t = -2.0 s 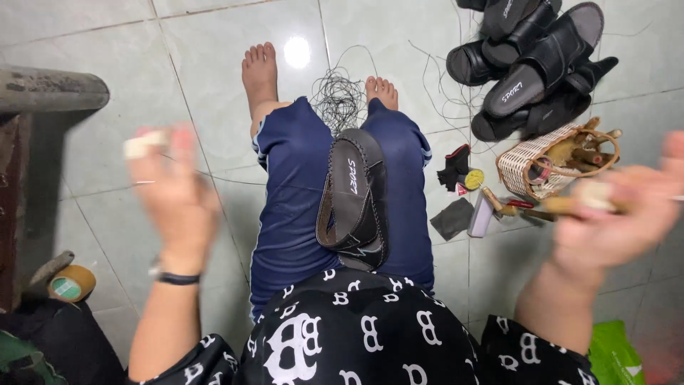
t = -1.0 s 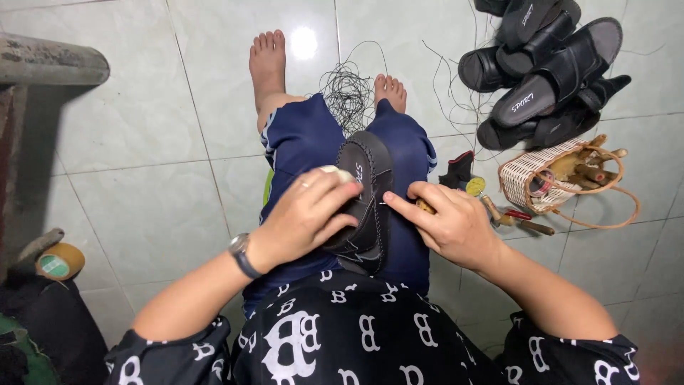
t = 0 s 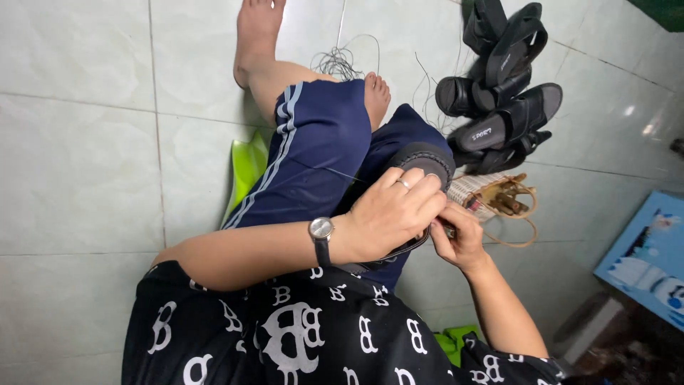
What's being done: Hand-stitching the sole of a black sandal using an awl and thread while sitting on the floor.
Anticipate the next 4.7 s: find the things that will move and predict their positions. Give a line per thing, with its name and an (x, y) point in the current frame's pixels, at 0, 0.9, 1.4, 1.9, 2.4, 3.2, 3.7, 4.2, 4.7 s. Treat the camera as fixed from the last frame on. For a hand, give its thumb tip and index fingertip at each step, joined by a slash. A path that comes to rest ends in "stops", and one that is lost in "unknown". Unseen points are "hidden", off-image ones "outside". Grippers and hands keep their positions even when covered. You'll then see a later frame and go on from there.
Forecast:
black sandal with SPORT insole: (411, 198) (400, 204) (396, 207) (406, 200) (394, 198) (412, 185) (416, 188) stops
wooden-handled awl: (449, 228) hidden hidden hidden hidden (467, 236) (470, 236) (471, 230) (464, 233)
black stitching thread: (340, 173) (340, 173) (400, 199) (460, 226) (449, 220) (437, 214) (448, 225) (445, 231) (442, 228)
left hand: (444, 221)/(437, 198) (411, 236)/(425, 191) (418, 244)/(424, 191) (419, 226)/(423, 226) (409, 216)/(431, 182) (431, 224)/(447, 191) stops
right hand: (431, 221)/(434, 209) (433, 228)/(425, 209) (434, 226)/(420, 211) (436, 216)/(438, 204) (449, 224)/(432, 200) (453, 241)/(468, 217) (460, 232)/(461, 226) (469, 232)/(460, 222) (451, 220)/(445, 208)

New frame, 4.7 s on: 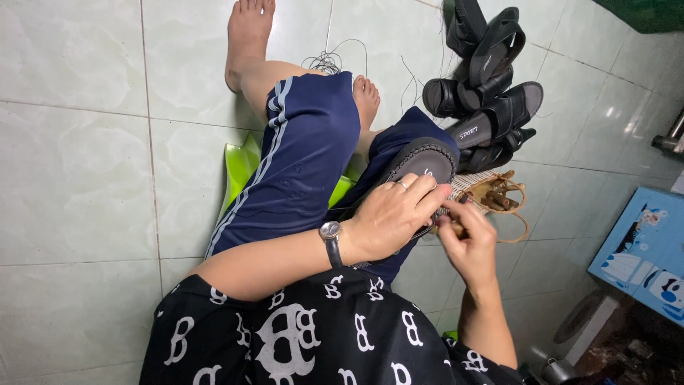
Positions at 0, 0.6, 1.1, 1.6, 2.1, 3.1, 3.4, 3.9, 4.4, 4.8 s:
black sandal with SPORT insole: (415, 187) (391, 195) (420, 216) (419, 223) (422, 217) (419, 208) (412, 209) (416, 213) (410, 211) (427, 214)
wooden-handled awl: (457, 228) (502, 247) (465, 228) (467, 224) (468, 220) hidden hidden hidden (560, 229) (521, 222)
black stitching thread: (438, 219) (446, 222) hidden hidden hidden (435, 217) (431, 222) (424, 229) (355, 184) (442, 237)
left hand: (428, 217)/(444, 186) (402, 198)/(396, 192) (385, 199)/(391, 180) (404, 182)/(407, 195) (429, 233)/(437, 190) (423, 227)/(433, 229) (411, 219)/(416, 197) (397, 224)/(417, 206) (292, 180)/(313, 132) (435, 217)/(437, 234)
right hand: (444, 215)/(439, 204) (491, 246)/(489, 244) (453, 227)/(457, 200) (447, 220)/(433, 202) (460, 225)/(438, 209) (443, 218)/(442, 200) (461, 225)/(445, 203) (442, 233)/(438, 228) (606, 216)/(603, 228) (457, 214)/(440, 196)

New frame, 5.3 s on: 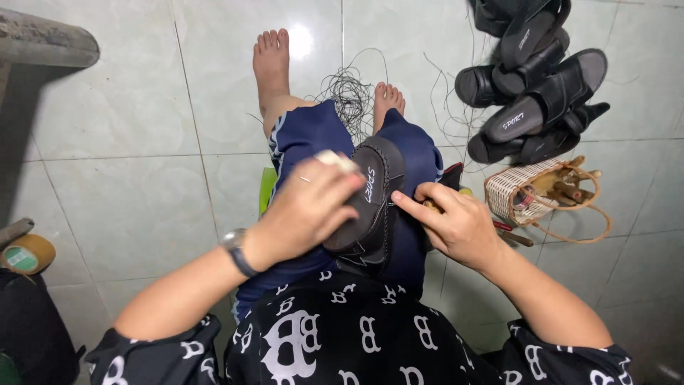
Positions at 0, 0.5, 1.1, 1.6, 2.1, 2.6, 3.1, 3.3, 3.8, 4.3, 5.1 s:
black stitching thread: hidden hidden hidden hidden hidden hidden (390, 212) (389, 213) (388, 215) (388, 217) (411, 221)
left hand: (358, 203)/(358, 171) (372, 223)/(368, 189) (363, 222)/(348, 214) (373, 210)/(380, 184) (365, 212)/(369, 182) (380, 222)/(377, 176) (367, 217)/(377, 215) (375, 210)/(376, 187) (359, 206)/(382, 192) (357, 210)/(373, 197) (371, 214)/(362, 226)
right hand: (419, 211)/(396, 194) (404, 214)/(381, 196) (394, 211)/(387, 195) (430, 216)/(406, 189) (419, 211)/(393, 193) (399, 207)/(387, 190) (402, 212)/(398, 192) (404, 214)/(396, 193) (438, 234)/(400, 219) (403, 211)/(399, 210) (415, 201)/(400, 180)

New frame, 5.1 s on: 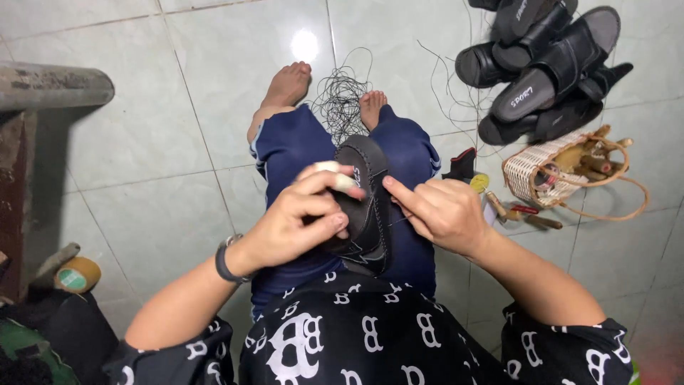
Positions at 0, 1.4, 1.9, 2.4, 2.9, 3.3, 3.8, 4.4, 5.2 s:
black sandal with SPORT insole: (361, 205) (344, 194) (345, 195) (353, 194) (349, 185) (362, 192) (358, 191) stops
wooden-handled awl: hidden hidden hidden hidden (456, 199) (406, 209) (509, 196) (646, 179) hidden
black stitching thread: (395, 222) hidden hidden (372, 199) (395, 196) (364, 205) (415, 185) (412, 172) (389, 202)
left hand: (350, 217)/(342, 228) (354, 205)/(353, 169) (352, 211)/(356, 174) (346, 201)/(353, 199) (361, 203)/(364, 184) (353, 217)/(364, 169) (200, 124)/(190, 123) (196, 124)/(196, 108) (346, 163)/(354, 156)
right hand: (402, 200)/(384, 178) (403, 194)/(372, 180) (381, 199)/(371, 183) (389, 204)/(385, 183) (468, 231)/(426, 191) (386, 211)/(373, 204) unknown

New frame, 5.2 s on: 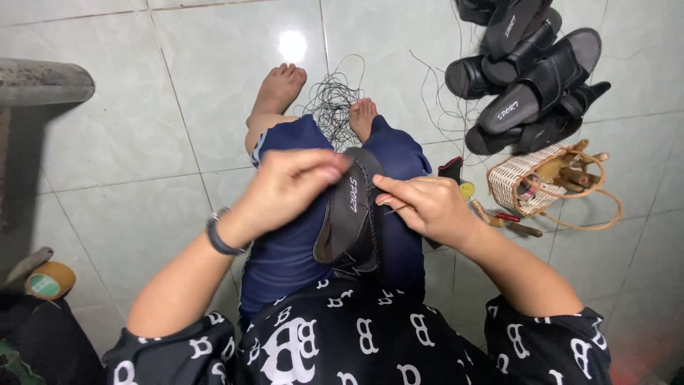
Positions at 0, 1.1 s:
black sandal with SPORT insole: (349, 210) (335, 209)
left hand: (338, 181)/(345, 174) (351, 224)/(345, 186)
right hand: (386, 195)/(378, 175) (376, 203)/(368, 192)

